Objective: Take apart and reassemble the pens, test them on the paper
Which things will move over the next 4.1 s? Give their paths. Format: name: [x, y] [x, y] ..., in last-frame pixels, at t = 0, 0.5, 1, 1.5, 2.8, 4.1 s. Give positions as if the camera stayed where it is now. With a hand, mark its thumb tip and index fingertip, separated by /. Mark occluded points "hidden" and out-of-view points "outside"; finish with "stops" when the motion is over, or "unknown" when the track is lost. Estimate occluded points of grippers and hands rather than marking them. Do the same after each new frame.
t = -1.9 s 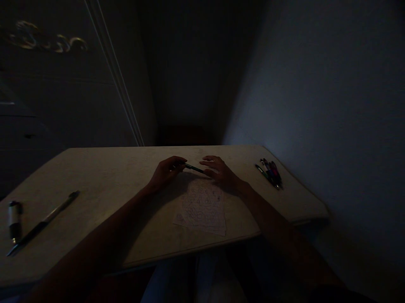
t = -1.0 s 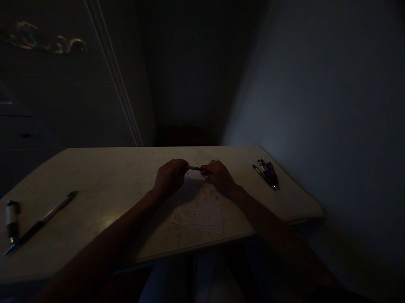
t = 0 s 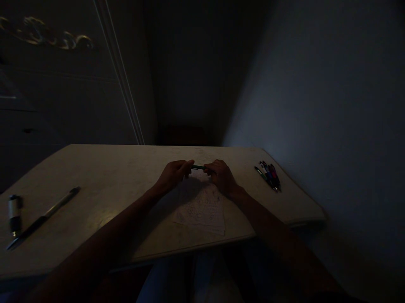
dark pen grip section: hidden hidden hidden hidden [210, 167] [206, 174]
left hand: [193, 162]/[189, 172] [187, 167]/[190, 168] [191, 170]/[185, 176] [186, 172]/[193, 173] [186, 161]/[184, 170] [190, 164]/[184, 177]
right hand: [206, 170]/[201, 170] [207, 172]/[202, 172] [206, 173]/[202, 177] [207, 174]/[202, 177] [203, 171]/[204, 168] [199, 177]/[199, 176]

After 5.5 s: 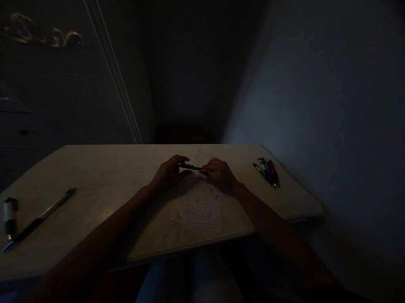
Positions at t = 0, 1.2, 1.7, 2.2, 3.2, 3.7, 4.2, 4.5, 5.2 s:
dark pen grip section: [204, 170] [205, 170] [208, 169] [205, 171] [207, 170] [211, 168] [213, 166] stops
left hand: [190, 170]/[189, 163] [188, 160]/[182, 172] [188, 169]/[186, 162] [183, 160]/[176, 175] [185, 165]/[183, 164] [178, 158]/[175, 171] [178, 161]/[179, 159] [179, 160]/[181, 159] [177, 168]/[179, 166]
right hand: [199, 172]/[199, 174] [199, 173]/[201, 174] [202, 171]/[202, 173] [199, 174]/[199, 175] [201, 172]/[200, 173] [202, 170]/[202, 171] [207, 169]/[205, 168] stops

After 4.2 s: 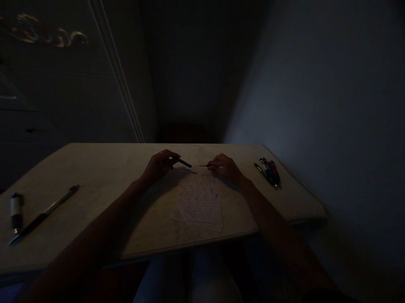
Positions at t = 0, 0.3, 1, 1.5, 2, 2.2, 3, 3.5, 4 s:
thin ink refill: [205, 166] [207, 168] [200, 171] [198, 171] [198, 173] [197, 173] [191, 171] stops
dark pen grip section: [214, 166] [215, 165] [215, 166] [212, 168] [209, 172] [210, 171] [214, 163] [219, 153] [223, 154]
left hand: [179, 160]/[180, 158] [180, 159]/[182, 159] [178, 167]/[180, 165] [188, 178]/[188, 175] [188, 175]/[188, 175] [187, 173]/[187, 174] [184, 172]/[184, 172] stops
right hand: [207, 168]/[206, 168] [210, 169]/[208, 166] [209, 169]/[207, 166] [206, 171]/[204, 169] [202, 175]/[201, 172] [204, 174]/[203, 173] [210, 166]/[209, 163] [220, 151]/[217, 151] [223, 149]/[222, 152]

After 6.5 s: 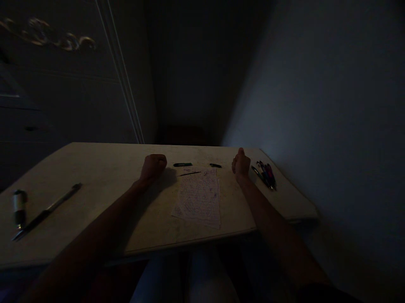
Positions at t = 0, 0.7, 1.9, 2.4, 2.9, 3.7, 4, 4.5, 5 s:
thin ink refill: [190, 173] [190, 173] [197, 168] [197, 168] [197, 169] [195, 173] stops
left hand: [163, 164]/[166, 168] [186, 175]/[187, 172] [185, 167]/[186, 169] [185, 167]/[186, 169] [186, 168]/[187, 169] [187, 172]/[188, 175] stops

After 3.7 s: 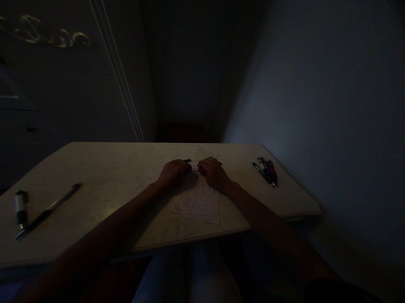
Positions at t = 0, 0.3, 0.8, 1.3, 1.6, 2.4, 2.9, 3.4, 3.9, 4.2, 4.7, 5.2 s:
thin ink refill: [195, 171] [195, 170] [194, 170] [195, 169] [195, 169] [200, 166] [212, 159] [211, 158] [211, 159] [208, 160] [205, 162] [203, 163]
left hand: [188, 170]/[189, 173] [186, 170]/[189, 172] [186, 169]/[189, 172] [188, 169]/[189, 173] [188, 168]/[190, 171] [193, 166]/[193, 164] [192, 170]/[194, 170] [194, 171]/[196, 167] [192, 168]/[194, 169] [190, 160]/[191, 160] [190, 163]/[190, 163] [191, 165]/[192, 165]
right hand: [201, 169]/[197, 171] [201, 168]/[197, 171] [199, 168]/[197, 171] [200, 168]/[198, 171] [200, 168]/[198, 171] [205, 166]/[204, 167] [216, 158]/[215, 161] [216, 158]/[215, 161] [215, 158]/[214, 162] [213, 160]/[212, 162] [211, 161]/[210, 163] [210, 162]/[208, 163]

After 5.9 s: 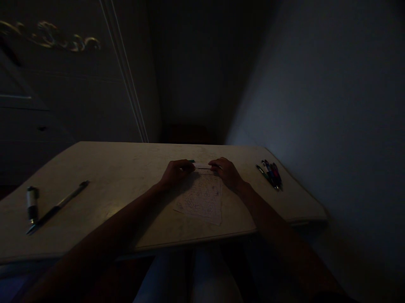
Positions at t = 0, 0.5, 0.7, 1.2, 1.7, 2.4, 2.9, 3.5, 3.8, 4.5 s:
thin ink refill: [205, 168] [205, 166] [205, 166] [205, 164] [213, 159] [214, 156] [212, 161] [210, 165] [209, 165] [206, 166]
left hand: [193, 169]/[194, 170] [194, 166]/[196, 164] [195, 166]/[196, 164] [192, 169]/[194, 159] [179, 162]/[181, 164] [184, 158]/[182, 157] [183, 159]/[183, 159] [190, 163]/[190, 163] [192, 164]/[191, 162] [194, 166]/[193, 165]
right hand: [211, 167]/[207, 166] [209, 166]/[208, 167] [210, 166]/[208, 166] [211, 164]/[208, 164] [217, 160]/[215, 159] [220, 157]/[218, 157] [217, 161]/[215, 160] [212, 164]/[210, 162] stops

